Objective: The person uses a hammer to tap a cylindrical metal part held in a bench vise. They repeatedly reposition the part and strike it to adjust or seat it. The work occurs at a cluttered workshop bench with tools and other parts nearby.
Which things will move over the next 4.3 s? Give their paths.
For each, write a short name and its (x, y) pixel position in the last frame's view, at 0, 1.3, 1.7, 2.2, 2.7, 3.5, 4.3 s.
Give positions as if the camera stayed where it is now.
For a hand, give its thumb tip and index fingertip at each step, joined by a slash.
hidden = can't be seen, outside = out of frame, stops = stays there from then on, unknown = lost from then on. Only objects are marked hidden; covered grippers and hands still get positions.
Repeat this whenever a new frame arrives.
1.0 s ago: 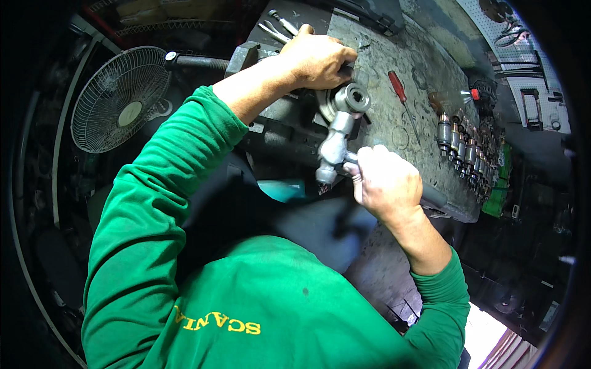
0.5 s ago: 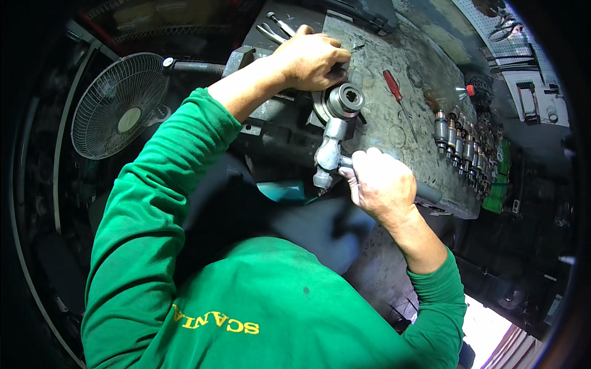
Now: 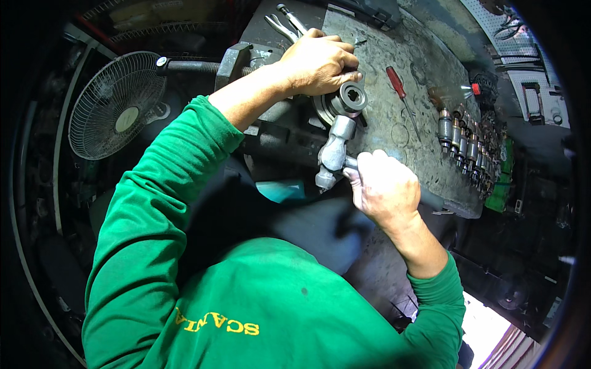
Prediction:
ball-peen hammer: (348, 162) (327, 171) (330, 159) (334, 159) (322, 188) (329, 189) (312, 168)
silver locking pliers: (290, 28) (297, 27) (296, 26) (295, 26) (297, 27) (300, 26) (305, 25)
right hand: (346, 176)/(364, 172) (329, 177)/(350, 173) (323, 176)/(344, 173) (325, 177)/(343, 176) (329, 187)/(344, 185) (330, 186)/(347, 184) (314, 174)/(332, 175)

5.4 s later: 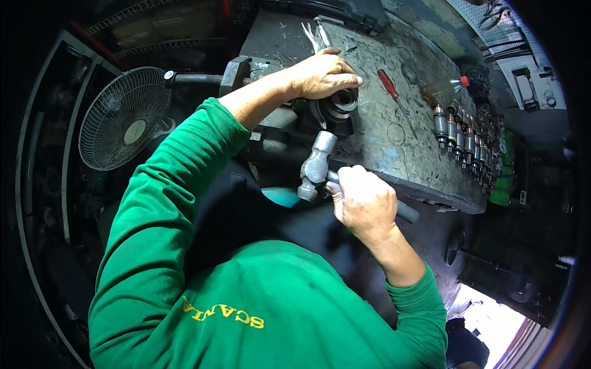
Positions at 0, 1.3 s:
ball-peen hammer: (331, 176) (337, 161)
right hand: (331, 188)/(345, 184) (332, 172)/(345, 172)

